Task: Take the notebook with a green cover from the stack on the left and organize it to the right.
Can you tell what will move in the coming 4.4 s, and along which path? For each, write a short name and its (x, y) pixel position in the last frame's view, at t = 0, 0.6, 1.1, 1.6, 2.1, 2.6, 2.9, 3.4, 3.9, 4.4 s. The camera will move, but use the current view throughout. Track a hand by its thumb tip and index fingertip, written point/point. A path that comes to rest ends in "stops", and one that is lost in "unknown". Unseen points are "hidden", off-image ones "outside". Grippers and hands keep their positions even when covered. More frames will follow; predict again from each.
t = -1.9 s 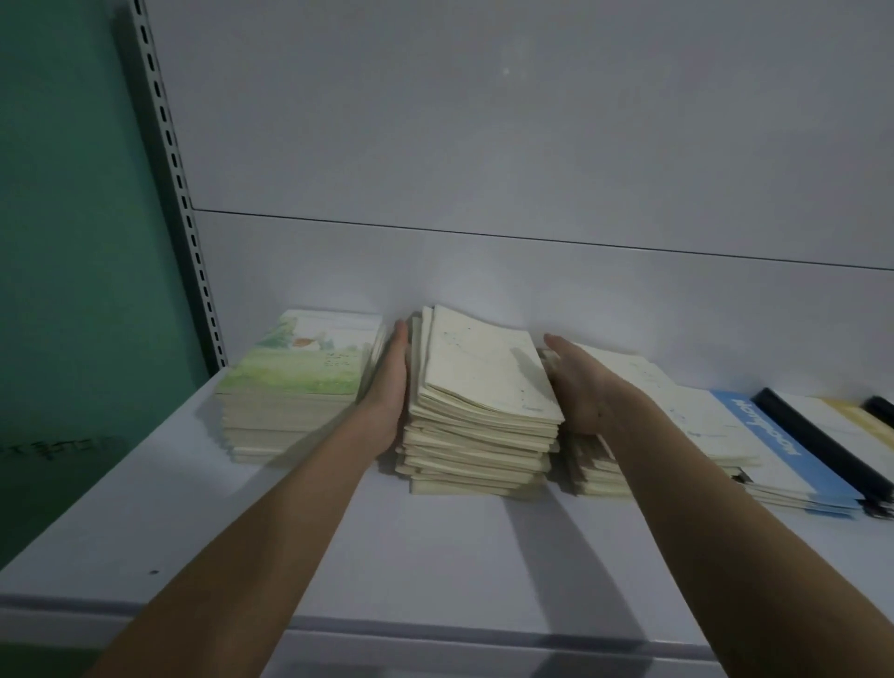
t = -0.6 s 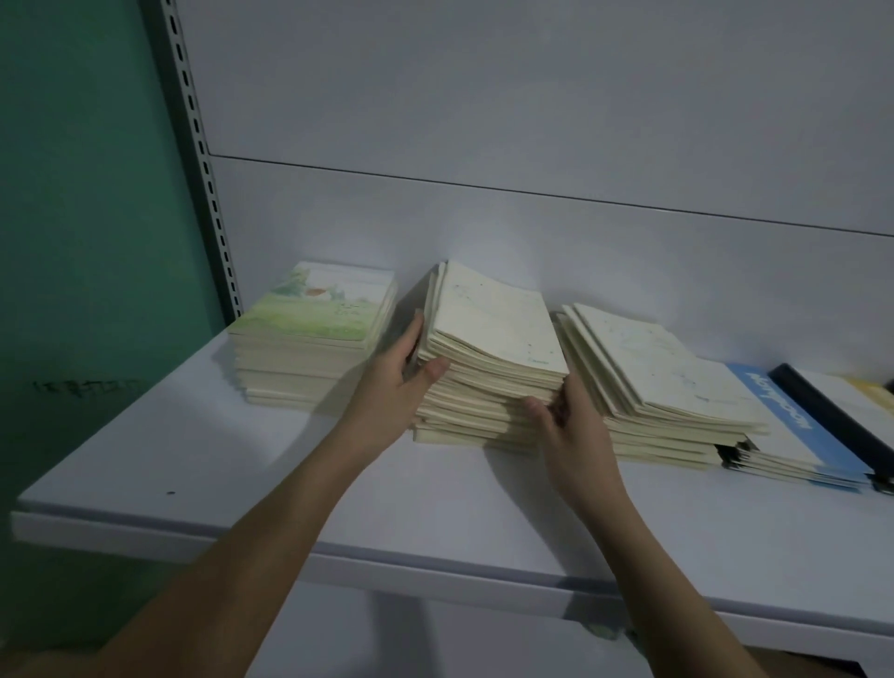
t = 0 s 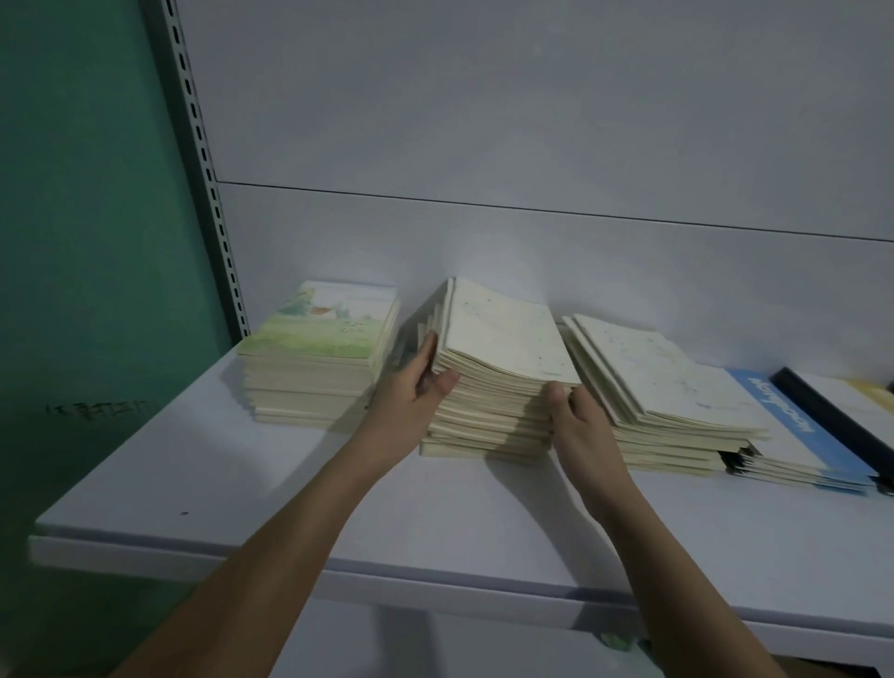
left hand: (466, 367)/(438, 325) (462, 423)/(430, 356) (455, 419)/(435, 362) (458, 414)/(447, 364) (453, 428)/(443, 368) (450, 430)/(444, 397) (444, 443)/(441, 397) (448, 442)/(432, 406) (447, 453)/(437, 401) (460, 452)/(415, 356)
right hand: (556, 380)/(538, 387) (522, 433)/(539, 382) (532, 428)/(538, 399) (539, 420)/(538, 410) (527, 435)/(537, 402) (517, 446)/(532, 436) (524, 447)/(537, 448) (521, 449)/(532, 437) (534, 449)/(548, 449) (504, 443)/(533, 387)

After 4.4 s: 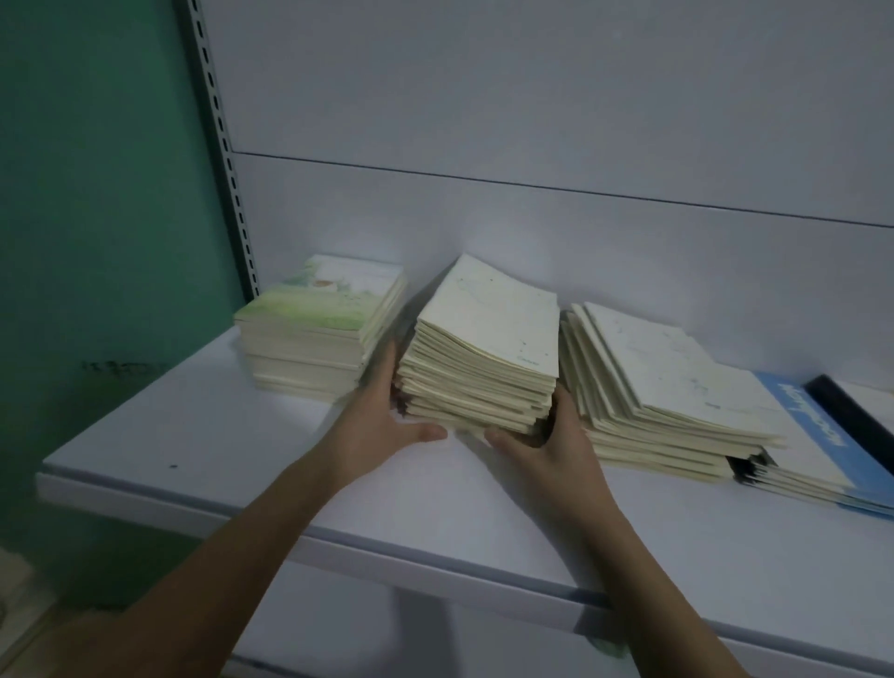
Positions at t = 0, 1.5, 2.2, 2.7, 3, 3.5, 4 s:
left hand: (445, 432)/(408, 333) (419, 320)/(438, 318) (692, 450)/(648, 364) (661, 398)/(636, 356) (636, 379)/(597, 357) (653, 404)/(591, 327) (625, 417)/(642, 307)
right hand: (486, 426)/(524, 372) (531, 335)/(504, 345) (748, 383)/(749, 371) (735, 396)/(712, 396) (722, 372)/(701, 390) (716, 432)/(705, 402) (714, 440)/(713, 405)

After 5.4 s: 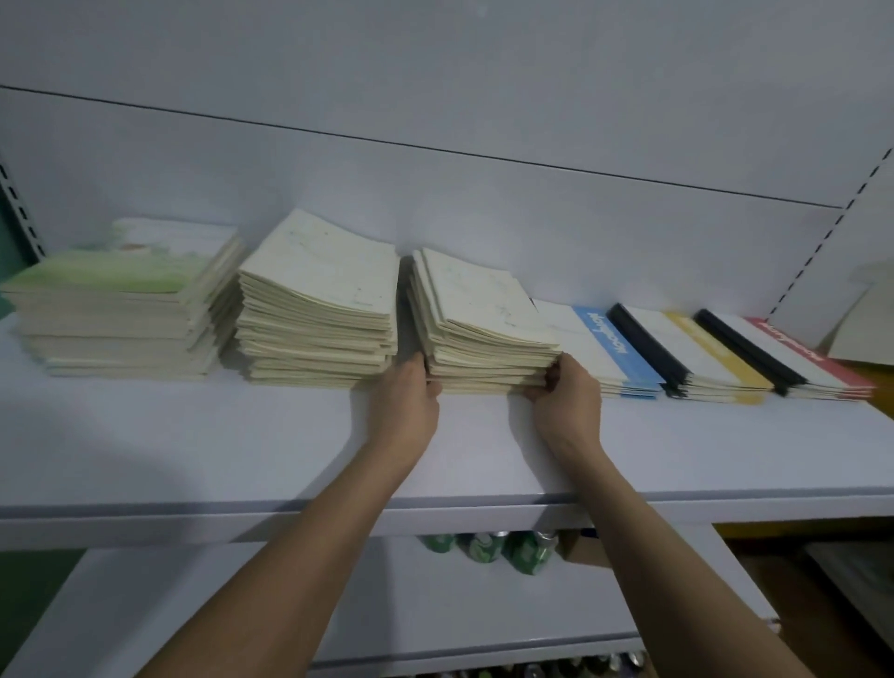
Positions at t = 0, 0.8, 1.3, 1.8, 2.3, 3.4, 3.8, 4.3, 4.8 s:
shorter stack of cream notebooks: (482, 322) (450, 318) stops
stack of yellow-striped notebooks: (689, 352) (689, 352) (689, 352) (689, 352) (689, 352) (686, 356) (684, 356) (707, 354) (701, 351)
left hand: (434, 380)/(428, 376) (594, 385)/(609, 343) (579, 377)/(595, 352) (599, 321)/(568, 331) (584, 321)/(565, 331) (713, 313)/(649, 328) (702, 319)/(646, 319) (725, 397)/(718, 318) (698, 394)/(711, 335)
right hand: (537, 387)/(536, 375) (626, 399)/(608, 354) (635, 384)/(616, 350) (615, 328)/(632, 320) (622, 336)/(618, 335) (705, 328)/(702, 335) (707, 324)/(705, 320) (735, 387)/(712, 329) (728, 393)/(705, 348)

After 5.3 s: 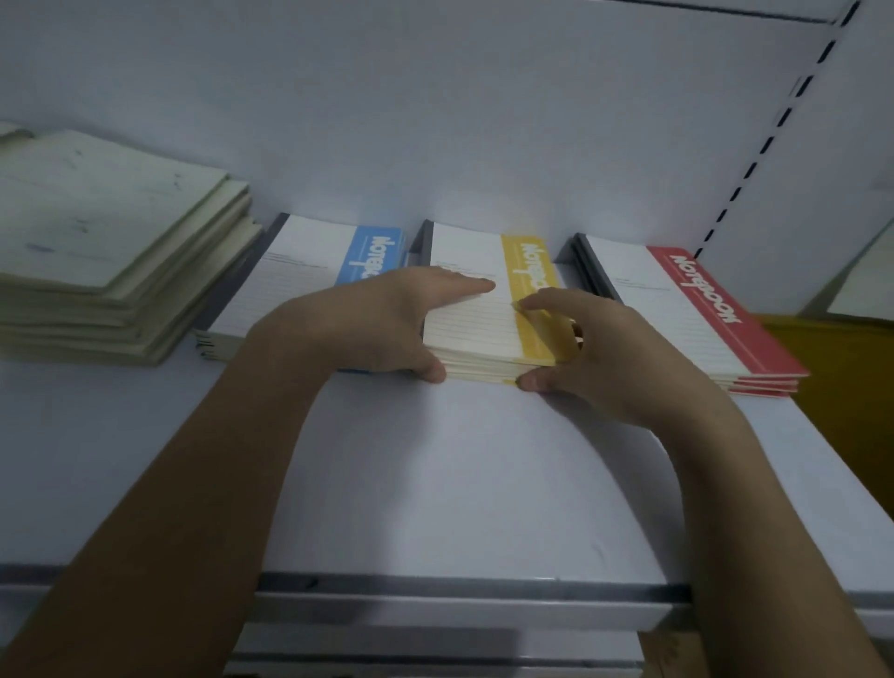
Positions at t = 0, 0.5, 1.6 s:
left hand: (443, 373)/(492, 272) (615, 283)/(620, 235) (705, 243)/(623, 233)
right hand: (522, 378)/(516, 294) (721, 221)/(705, 207) (730, 264)/(710, 292)

